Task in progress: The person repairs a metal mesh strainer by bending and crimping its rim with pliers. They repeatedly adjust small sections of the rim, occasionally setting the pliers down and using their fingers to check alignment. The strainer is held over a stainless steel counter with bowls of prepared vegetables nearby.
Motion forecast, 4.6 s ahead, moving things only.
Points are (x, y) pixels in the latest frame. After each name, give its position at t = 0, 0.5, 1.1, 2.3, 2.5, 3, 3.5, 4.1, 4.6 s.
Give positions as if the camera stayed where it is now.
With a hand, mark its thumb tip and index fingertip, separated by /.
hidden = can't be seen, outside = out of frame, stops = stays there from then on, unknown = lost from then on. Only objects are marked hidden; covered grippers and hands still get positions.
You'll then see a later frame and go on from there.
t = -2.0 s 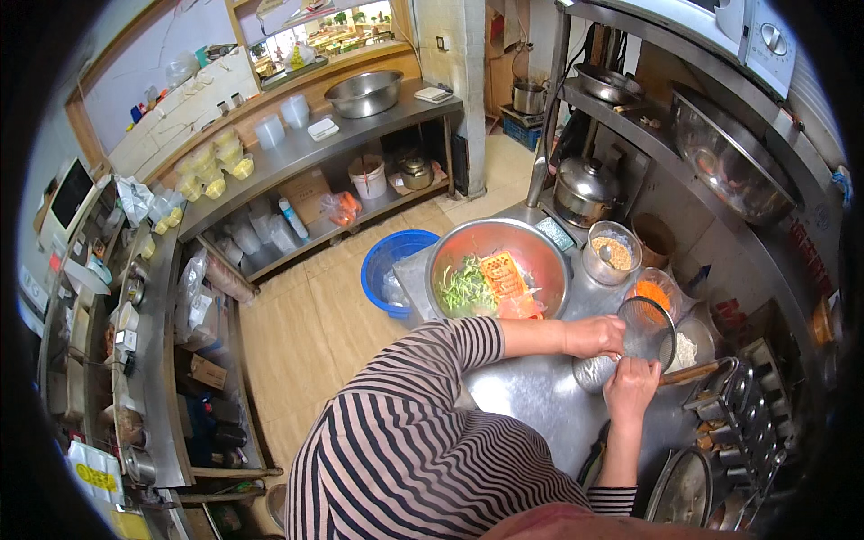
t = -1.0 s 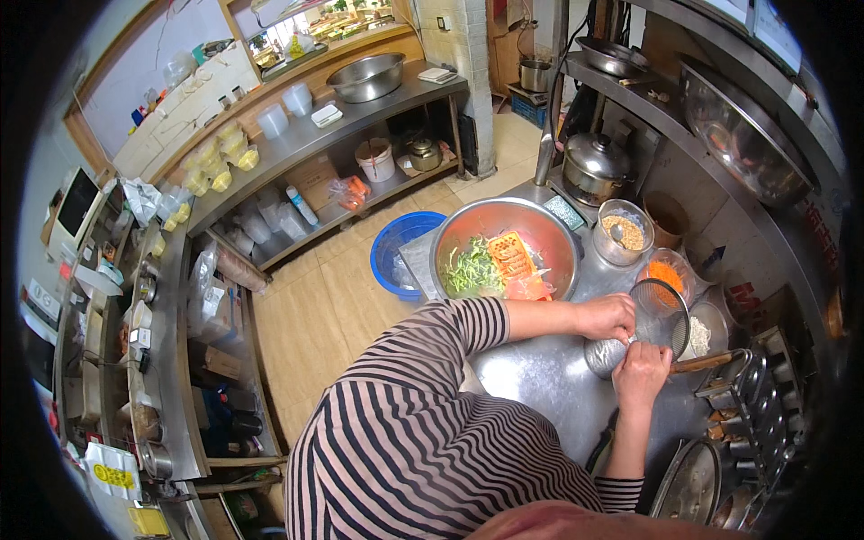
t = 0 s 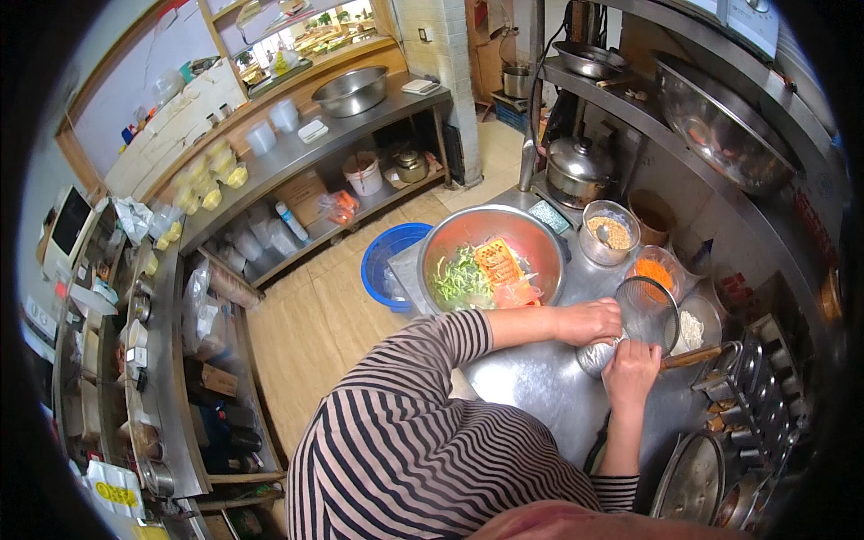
green and yellow pliers: (595, 450) (595, 450) (595, 450) (595, 450) (595, 450) (606, 437) (597, 411) (591, 419) (608, 401)
left hand: (608, 345)/(612, 338) (606, 345)/(617, 337) (606, 342)/(612, 333) (618, 339)/(625, 335) (618, 342)/(625, 337) (622, 344)/(631, 337) (618, 343)/(624, 335) (616, 341)/(619, 332) (617, 345)/(624, 339)
right hand: (621, 352)/(622, 355) (617, 352)/(618, 356) (620, 351)/(621, 356) (637, 360)/(645, 342) (623, 401)/(641, 391) (590, 440)/(602, 431) (571, 443)/(577, 405) (563, 424)/(566, 406) (580, 429)/(579, 395)

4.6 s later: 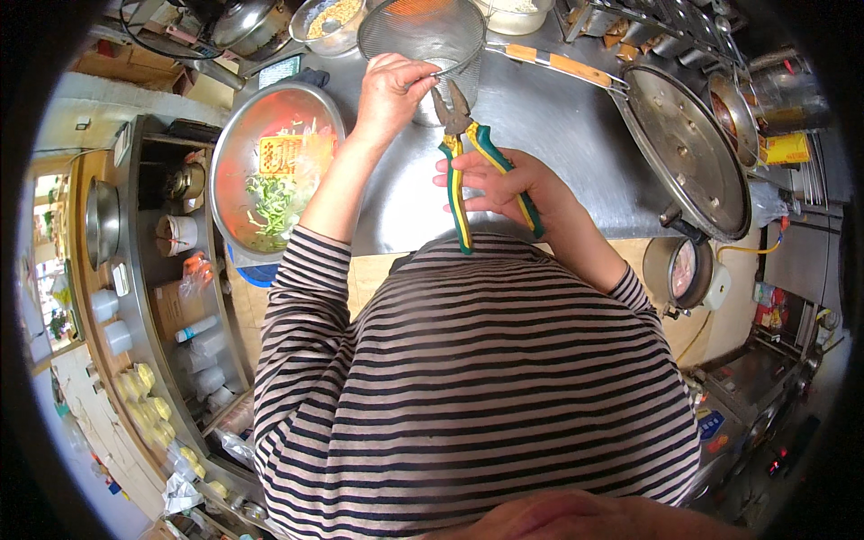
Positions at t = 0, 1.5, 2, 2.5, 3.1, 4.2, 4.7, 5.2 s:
green and yellow pliers: (471, 148) (471, 147) (468, 135) (469, 135) (472, 128) (480, 138) (469, 126) (469, 124)
right hand: (493, 194)/(452, 166) (489, 190)/(464, 168) (497, 176)/(465, 151) (480, 178)/(472, 159) (489, 172)/(489, 159) (510, 180)/(474, 155) (491, 164)/(473, 143) (490, 174)/(474, 152)

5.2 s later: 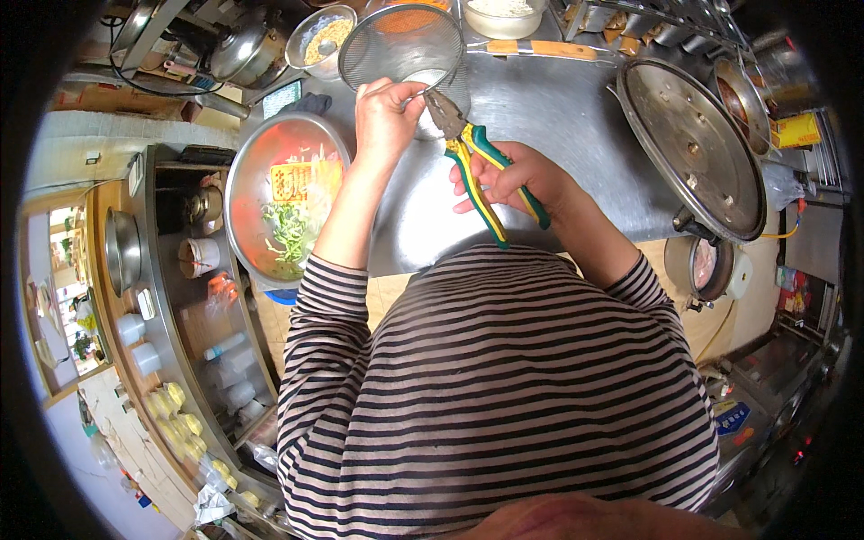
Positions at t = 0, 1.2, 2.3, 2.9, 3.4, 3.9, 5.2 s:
metal mesh strainer with wooden handle: (408, 59) (409, 59) (413, 58) (413, 58) (415, 67) (427, 63) (417, 67)
green and yellow pliers: (470, 148) (490, 143) (480, 147) (500, 123) (514, 154) (510, 167) (504, 188)
left hand: (421, 101)/(422, 87) (430, 100)/(425, 89) (425, 104)/(429, 92) (438, 99)/(432, 87) (458, 94)/(452, 86) (470, 68)/(463, 61) (425, 107)/(421, 90)
right hand: (495, 197)/(477, 176) (508, 188)/(480, 165) (502, 188)/(492, 176) (522, 153)/(518, 147) (513, 176)/(492, 144) (537, 188)/(507, 176) (497, 210)/(492, 199)

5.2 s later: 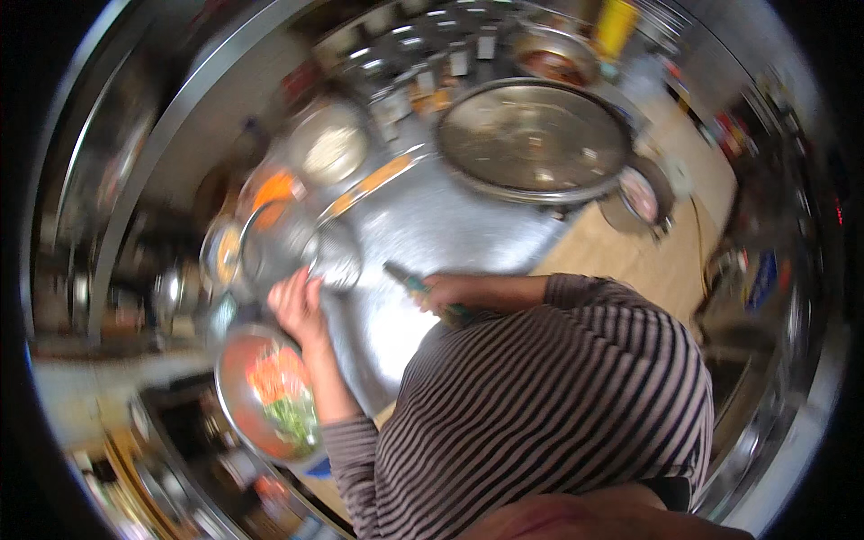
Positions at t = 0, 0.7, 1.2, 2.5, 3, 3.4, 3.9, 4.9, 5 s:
metal mesh strainer with wooden handle: (294, 250) (298, 250) (296, 251) (304, 239) (307, 236) (306, 227) (312, 229) (297, 248) (298, 247)
green and yellow pliers: (420, 290) (432, 289) (437, 289) (423, 305) (412, 300) (408, 298) (410, 294) (424, 272) (421, 269)
left hand: (319, 275)/(308, 266) (306, 267)/(304, 267) (319, 254)/(316, 261) (338, 235)/(333, 234) (337, 221)/(330, 222) (337, 214)/(330, 214) (342, 212)/(332, 214) (332, 270)/(320, 261) (333, 269)/(320, 262)
right hand: (425, 311)/(418, 305) (434, 311)/(430, 305) (455, 307)/(439, 300) (446, 290)/(431, 290) (425, 287)/(413, 289) (415, 290)/(404, 291) (409, 291)/(400, 293) (444, 288)/(439, 277) (430, 284)/(432, 262)

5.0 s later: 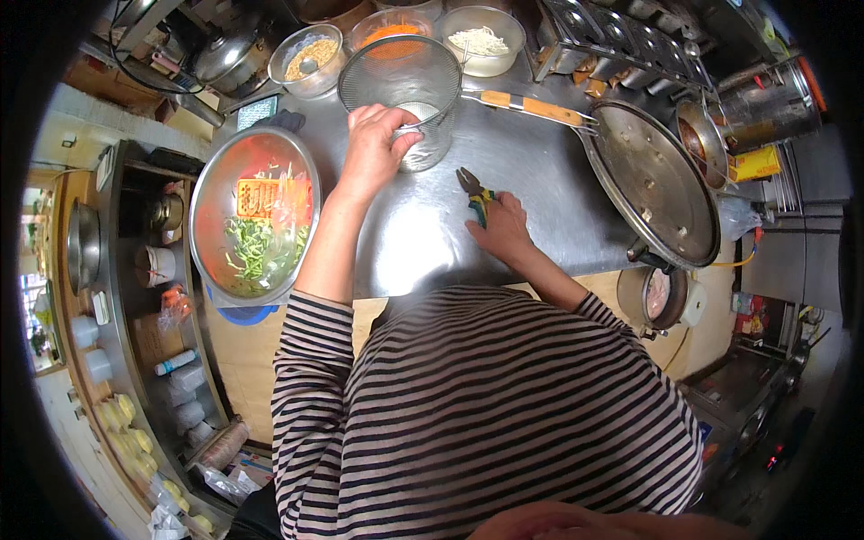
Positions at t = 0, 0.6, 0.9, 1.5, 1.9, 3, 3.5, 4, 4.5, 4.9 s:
metal mesh strainer with wooden handle: (404, 94) (405, 95) (408, 99) (401, 97) (396, 96) (397, 94) (396, 91) (402, 90) (411, 87) (421, 90)
left hand: (419, 139)/(413, 123) (431, 136)/(415, 122) (433, 139)/(416, 124) (414, 136)/(407, 120) (374, 131)/(366, 123) (360, 131)/(359, 127) (359, 127)/(356, 124) (362, 125)/(356, 119) (372, 125)/(363, 117) (408, 138)/(401, 110)
right hand: (474, 221)/(488, 204) (510, 93)/(522, 71) (498, 84)/(512, 58) (467, 78)/(471, 51) (454, 111)/(464, 86) (407, 119)/(425, 117) (407, 160)/(418, 145) (404, 162)/(419, 146) (421, 132)/(437, 132) (441, 115)/(459, 120)

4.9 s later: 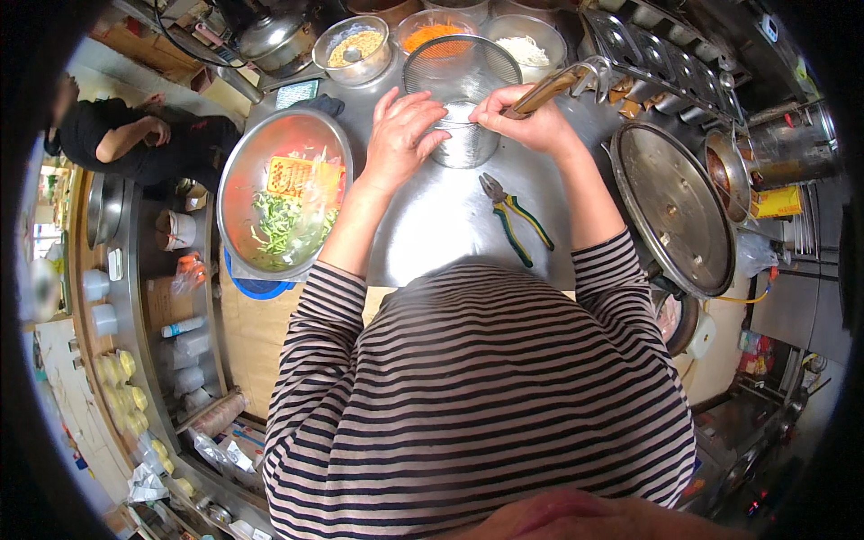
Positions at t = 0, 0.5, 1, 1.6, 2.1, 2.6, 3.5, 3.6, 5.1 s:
left hand: (445, 136)/(441, 109) (446, 131)/(445, 114) (451, 127)/(446, 120) (461, 144)/(457, 130) (461, 145)/(457, 127) (460, 140)/(462, 126) (462, 139)/(466, 130) (462, 138)/(467, 129) (450, 150)/(438, 144)
right hand: (479, 119)/(496, 126) (492, 115)/(506, 124) (498, 117)/(508, 126) (508, 120)/(516, 121) (515, 149)/(537, 101) (506, 250)/(527, 213) (520, 268)/(497, 229) (516, 266)/(499, 230) (476, 135)/(482, 136)

